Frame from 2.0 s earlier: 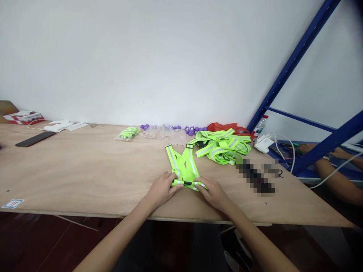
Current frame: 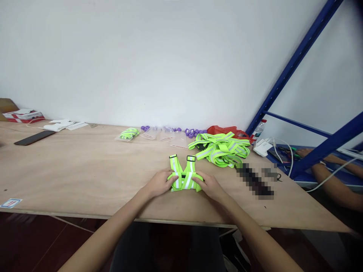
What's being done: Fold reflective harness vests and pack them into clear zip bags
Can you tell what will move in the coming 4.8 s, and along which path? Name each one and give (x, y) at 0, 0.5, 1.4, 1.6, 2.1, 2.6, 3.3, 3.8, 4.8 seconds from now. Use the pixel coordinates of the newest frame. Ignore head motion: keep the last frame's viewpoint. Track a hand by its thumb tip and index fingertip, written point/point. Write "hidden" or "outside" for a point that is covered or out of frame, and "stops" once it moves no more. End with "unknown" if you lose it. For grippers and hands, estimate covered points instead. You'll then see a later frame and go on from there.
neon yellow reflective harness vest: (184, 178) (184, 176) (185, 174) (185, 173) (188, 169) (186, 166) (185, 166) (187, 168) (184, 167)
left hand: (179, 175)/(180, 178) (180, 169)/(178, 167) (187, 188)/(181, 174) (185, 184)/(180, 174) (187, 164)/(178, 166) (182, 155)/(178, 155) (182, 154)/(179, 155) (185, 156)/(184, 157) (145, 141)/(148, 140)
right hand: (193, 176)/(191, 178) (192, 172)/(190, 170) (192, 186)/(188, 174) (192, 181)/(188, 174) (191, 166)/(188, 165) (188, 158)/(189, 161) (184, 157)/(186, 157) (182, 165)/(180, 157) (183, 164)/(179, 154)

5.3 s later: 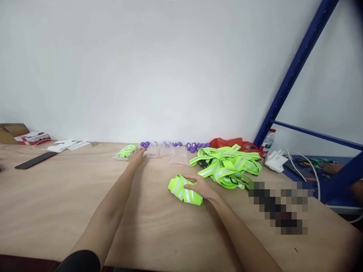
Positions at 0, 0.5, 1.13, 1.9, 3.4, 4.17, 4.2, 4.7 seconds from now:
neon yellow reflective harness vest: (185, 190) (186, 178) (183, 188) (182, 181) (176, 170) (177, 171) (177, 171) (177, 177)
clear zip bag: (151, 151) (161, 167) (161, 164) (170, 160) (170, 164) (171, 167) (170, 168) (171, 172)
left hand: (145, 155)/(147, 152) (162, 173)/(161, 176) (174, 179)/(173, 182) (177, 172)/(180, 172) (178, 175)/(180, 174) (177, 176)/(178, 174) (178, 177)/(178, 175) (175, 172)/(174, 180)
right hand: (182, 187)/(180, 175) (187, 175)/(185, 164) (179, 182)/(180, 170) (184, 175)/(185, 168) (183, 174)/(185, 175) (186, 172)/(185, 175) (185, 172)/(185, 175) (180, 177)/(184, 171)

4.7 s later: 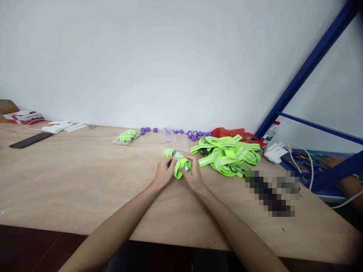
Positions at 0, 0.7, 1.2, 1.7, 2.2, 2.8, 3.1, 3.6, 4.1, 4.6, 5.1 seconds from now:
neon yellow reflective harness vest: (179, 163) (177, 163) (179, 164) (176, 186) (174, 187) (173, 184) (174, 185) (174, 188) (174, 192) (177, 186) (178, 183)
clear zip bag: (172, 159) (172, 162) (177, 163) (174, 191) (174, 189) (173, 185) (174, 186) (174, 188) (174, 189) (176, 184) (178, 182)
left hand: (176, 159)/(175, 166) (177, 171)/(173, 174) (183, 171)/(180, 160) (187, 174)/(188, 171) (184, 167)/(184, 167) (182, 164)/(180, 167) (183, 168)/(182, 168) (182, 163)/(184, 168) (183, 164)/(183, 168) (180, 161)/(180, 164) (177, 158)/(176, 162)
right hand: (182, 164)/(186, 158) (182, 166)/(185, 158) (183, 164)/(182, 155) (182, 165)/(184, 163) (182, 169)/(181, 166) (185, 168)/(187, 166) (189, 167)/(193, 168) (184, 171)/(181, 169) (182, 172)/(181, 176) (184, 164)/(187, 162) (189, 161)/(189, 165)

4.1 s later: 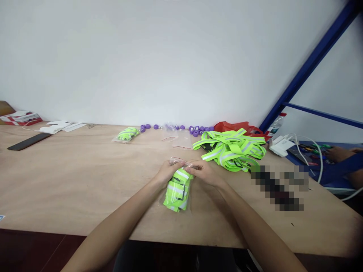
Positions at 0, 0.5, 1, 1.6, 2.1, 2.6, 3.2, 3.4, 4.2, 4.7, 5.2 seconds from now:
neon yellow reflective harness vest: (178, 190) (181, 183) (182, 180) (182, 182) (183, 184) (183, 185) (183, 181) (183, 180) (183, 188) (176, 177) (152, 158)
clear zip bag: (178, 187) (181, 182) (182, 179) (182, 180) (183, 182) (183, 183) (183, 179) (183, 179) (183, 186) (176, 175) (151, 160)
left hand: (186, 161)/(187, 165) (184, 158)/(184, 161) (180, 155)/(179, 159) (181, 155)/(179, 159) (185, 158)/(184, 160) (186, 158)/(185, 160) (177, 155)/(175, 160) (175, 155)/(174, 160) (184, 160)/(182, 162) (178, 164)/(180, 162) (139, 169)/(149, 165)
right hand: (186, 169)/(185, 173) (188, 161)/(190, 159) (193, 158)/(193, 161) (192, 158)/(191, 161) (188, 159)/(188, 162) (188, 160)/(187, 162) (193, 157)/(193, 160) (194, 157)/(194, 160) (188, 162)/(189, 166) (196, 154)/(192, 157) (194, 155)/(192, 157)

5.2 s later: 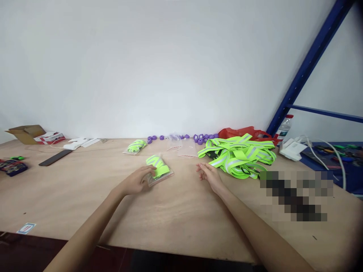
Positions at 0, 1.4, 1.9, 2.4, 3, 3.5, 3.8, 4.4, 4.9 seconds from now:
neon yellow reflective harness vest: (158, 168) (162, 152) (156, 147) stops
clear zip bag: (158, 170) (161, 154) (155, 149) stops
neon yellow reflective harness vest: hidden (229, 153) (229, 153) (229, 153) (229, 153) (233, 154) (230, 147) (269, 65) (212, 160)
left hand: (147, 179)/(156, 175) (165, 152)/(164, 145) (174, 151)/(175, 144) (175, 158)/(178, 156) (212, 155)/(210, 146) (219, 157)/(214, 148) (230, 130)/(225, 126) (255, 29)/(258, 5) (221, 97)/(225, 84)
right hand: (199, 163)/(197, 166) (196, 169)/(194, 172) (195, 170)/(194, 174) (245, 177)/(245, 174) (266, 184)/(278, 171) (266, 185)/(279, 173) (266, 185)/(279, 173) (313, 170)/(313, 163) (228, 177)/(230, 158)

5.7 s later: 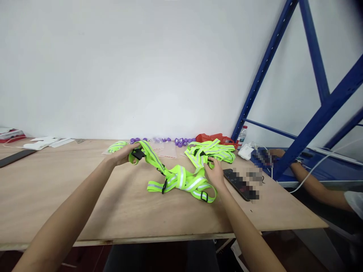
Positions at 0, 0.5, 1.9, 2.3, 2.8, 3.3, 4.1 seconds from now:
neon yellow reflective harness vest: (177, 177) (166, 172) (165, 175) (165, 175) (166, 174) (160, 171) (162, 177)
left hand: (144, 146)/(144, 150) (144, 151)/(148, 144) (162, 182)/(168, 177) (159, 183)/(168, 178) (163, 174)/(170, 168) (153, 155)/(153, 156) (161, 169)/(162, 165)
right hand: (206, 162)/(207, 158) (166, 182)/(165, 174) (176, 172)/(174, 171) (178, 169)/(176, 168) (180, 167)/(177, 165) (173, 177)/(171, 163) (180, 164)/(177, 162)

